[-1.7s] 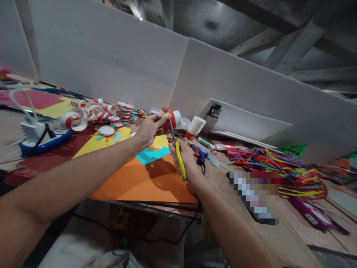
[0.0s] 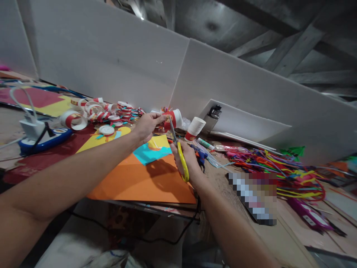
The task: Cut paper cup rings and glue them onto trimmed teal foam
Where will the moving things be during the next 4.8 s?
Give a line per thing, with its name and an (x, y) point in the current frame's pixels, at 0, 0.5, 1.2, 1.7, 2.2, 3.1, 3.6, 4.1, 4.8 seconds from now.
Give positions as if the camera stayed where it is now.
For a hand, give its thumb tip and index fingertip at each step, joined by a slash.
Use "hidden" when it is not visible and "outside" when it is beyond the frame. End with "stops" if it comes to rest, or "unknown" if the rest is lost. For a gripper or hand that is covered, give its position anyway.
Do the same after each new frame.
yellow-handled scissors: (178, 149) (178, 148) (177, 149) (178, 149) (178, 149) (184, 151) (188, 147) stops
red and white paper cup: (173, 119) (174, 119) (173, 119) (172, 118) (174, 118) (168, 135) (179, 142) (177, 140) (173, 136)
red paper cup ring: hidden hidden hidden hidden hidden (159, 138) (165, 142) (167, 147) (165, 153)
left hand: (168, 114)/(167, 119) (169, 117)/(165, 121) (168, 115)/(165, 120) (166, 113)/(164, 118) (170, 114)/(167, 120) (167, 133)/(163, 136) (169, 138)/(163, 140) (169, 153)/(164, 152) (172, 144)/(175, 128)
right hand: (170, 144)/(175, 152) (170, 144)/(175, 151) (169, 145)/(173, 150) (171, 145)/(175, 153) (171, 144)/(175, 152) (174, 144)/(178, 151) (178, 144)/(181, 146) unknown

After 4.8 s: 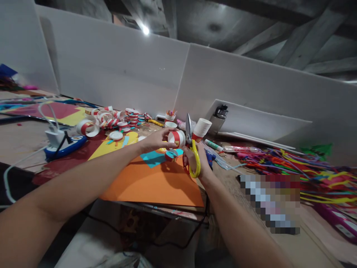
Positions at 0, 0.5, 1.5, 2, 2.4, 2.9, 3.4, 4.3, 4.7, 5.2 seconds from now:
yellow-handled scissors: (191, 147) (191, 148) (196, 146) (196, 147) (194, 148) (190, 149) (183, 154) (178, 152) stops
red and white paper cup: (176, 138) (106, 103) (70, 127) stops
red paper cup ring: (170, 156) (170, 156) (172, 153) (183, 146) (183, 144) (173, 145) (162, 128) stops
left hand: (177, 146)/(179, 131) (120, 104)/(98, 96) (170, 156)/(169, 156) (178, 150)/(178, 151) (177, 138)/(181, 132) (181, 139)/(176, 138) (166, 122)/(163, 120) (166, 120)/(163, 121) stops
right hand: (181, 146)/(185, 149) (180, 145)/(182, 145) (187, 142)/(190, 142) (184, 142)/(190, 142) (184, 149)/(188, 146) (182, 141)/(181, 147) (178, 151)/(179, 151) (176, 153)/(173, 150) stops

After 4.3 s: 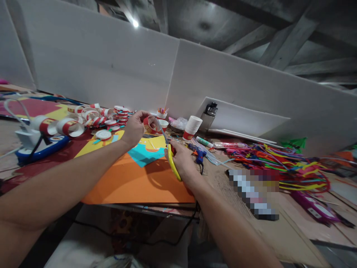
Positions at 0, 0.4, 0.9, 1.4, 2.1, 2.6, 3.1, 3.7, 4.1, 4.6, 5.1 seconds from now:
left hand: (155, 117)/(153, 118) (157, 119)/(154, 121) (156, 118)/(154, 120) (155, 117)/(153, 120) (156, 119)/(153, 120) (156, 118)/(153, 119) (158, 121)/(155, 123) (157, 121)/(154, 122) (158, 124)/(152, 127) (156, 120)/(153, 120) (155, 121)/(153, 121)
right hand: (167, 151)/(164, 147) (167, 152)/(164, 146) (167, 151)/(164, 145) (169, 151)/(165, 146) (169, 149)/(167, 142) (170, 149)/(167, 143) (172, 149)/(168, 142) stops

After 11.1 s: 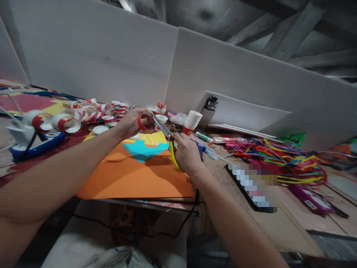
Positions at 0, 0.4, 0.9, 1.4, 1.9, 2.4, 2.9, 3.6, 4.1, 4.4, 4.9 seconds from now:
left hand: (156, 119)/(153, 120) (153, 113)/(151, 112) (154, 116)/(151, 116) (155, 116)/(152, 116) (157, 118)/(152, 117) (156, 118)/(153, 120) (156, 117)/(154, 118) (156, 117)/(154, 114) (157, 117)/(153, 117) stops

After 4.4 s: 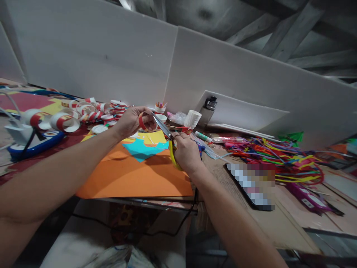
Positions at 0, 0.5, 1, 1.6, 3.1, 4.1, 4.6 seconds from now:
yellow-handled scissors: (171, 139) (170, 139) (170, 139) (171, 139) (170, 145) (180, 138) (177, 139)
red paper cup ring: (147, 121) (145, 117) (145, 119) (145, 119) (145, 116) (166, 134) (155, 130)
left hand: (156, 116)/(152, 117) (155, 114)/(151, 115) (155, 117)/(151, 117) (156, 118)/(153, 117) (150, 118)/(144, 115) (164, 128)/(164, 129) (165, 126)/(161, 126)
right hand: (176, 143)/(170, 132) (175, 143)/(170, 133) (175, 143)/(170, 132) (176, 143)/(170, 133) (162, 139)/(162, 145) (169, 137)/(173, 135) (167, 134)/(168, 133)

